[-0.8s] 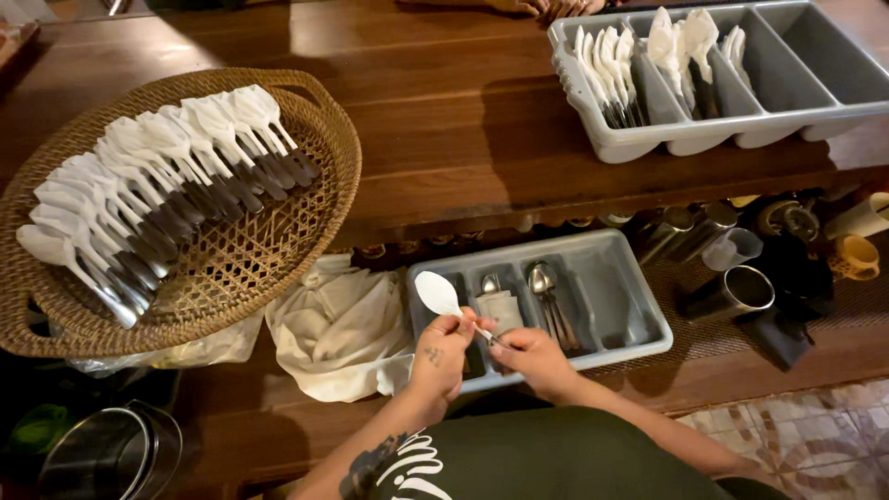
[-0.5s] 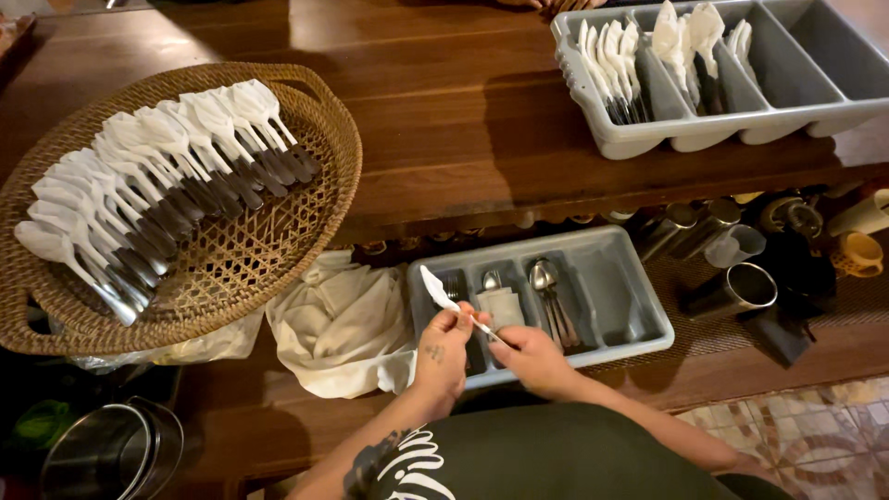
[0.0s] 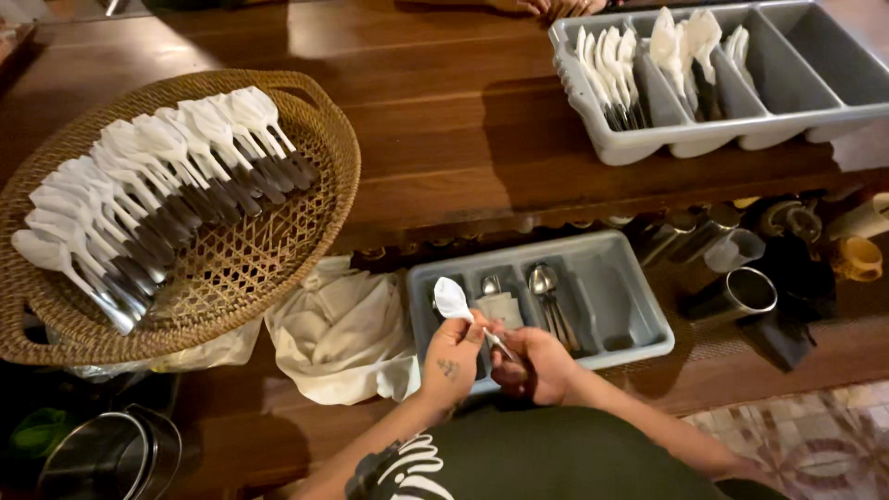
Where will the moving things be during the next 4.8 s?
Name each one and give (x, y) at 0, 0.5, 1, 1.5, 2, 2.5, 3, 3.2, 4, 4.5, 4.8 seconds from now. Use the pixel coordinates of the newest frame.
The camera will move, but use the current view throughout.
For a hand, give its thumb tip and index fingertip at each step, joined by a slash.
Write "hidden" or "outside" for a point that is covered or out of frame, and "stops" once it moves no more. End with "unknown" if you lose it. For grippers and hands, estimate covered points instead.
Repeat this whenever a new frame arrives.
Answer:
napkin-wrapped cutlery set: (472, 321) (452, 298) (259, 153) (246, 147) (234, 146) stops
white paper napkin: hidden hidden hidden hidden hidden hidden hidden hidden (507, 335) (461, 353) (478, 350)
white paper napkin: (500, 311) (500, 311) (500, 311) (500, 311) (500, 311) (470, 313) (478, 325) (485, 329) (503, 333) (517, 366) (536, 335)
left hand: (480, 324)/(487, 328) (458, 292)/(467, 294) (264, 149)/(255, 151) (255, 137)/(224, 135) (319, 313)/(325, 290) (310, 345)/(318, 322) (356, 360)/(369, 344) (362, 362)/(376, 347) (405, 365)/(415, 354) (466, 340)/(458, 313) (450, 328)/(459, 312)
right hand: (504, 335)/(501, 357) (499, 349)/(507, 311) (522, 351)/(530, 320) (520, 343)/(529, 321) (509, 349)/(509, 337) (484, 345)/(480, 339) (504, 325)/(510, 325) (517, 330)/(518, 331) (522, 321)/(532, 313) (502, 334)/(496, 316) (511, 310)/(508, 298)

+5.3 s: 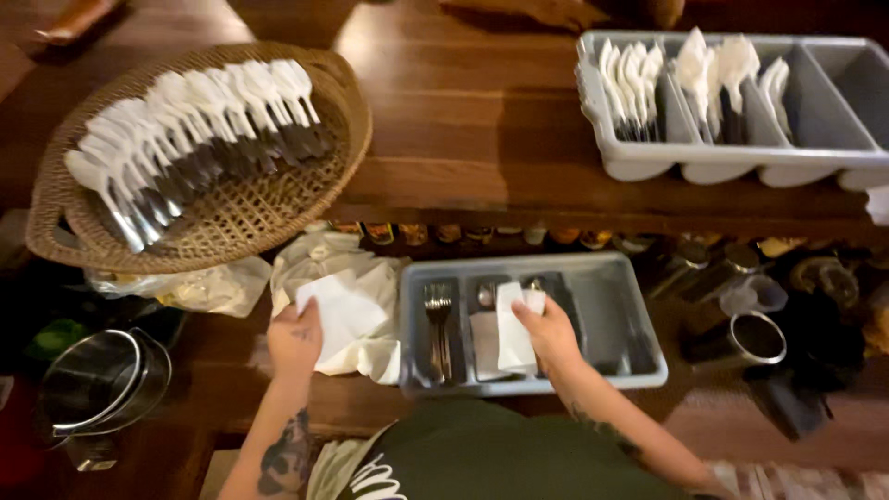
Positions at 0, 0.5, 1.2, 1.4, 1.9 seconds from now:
white paper napkin: (340, 317) (442, 317) (452, 311) (451, 318) (449, 325)
white paper napkin: (517, 326) (500, 328) (471, 360) stops
left hand: (317, 301)/(312, 306) (434, 300)/(449, 300) (441, 307)/(461, 306) (438, 315)/(458, 316) (442, 321)/(460, 318)
right hand: (516, 305)/(515, 300) (512, 292)/(499, 297) (472, 337)/(478, 315) (471, 341)/(466, 334) (482, 349)/(469, 333)

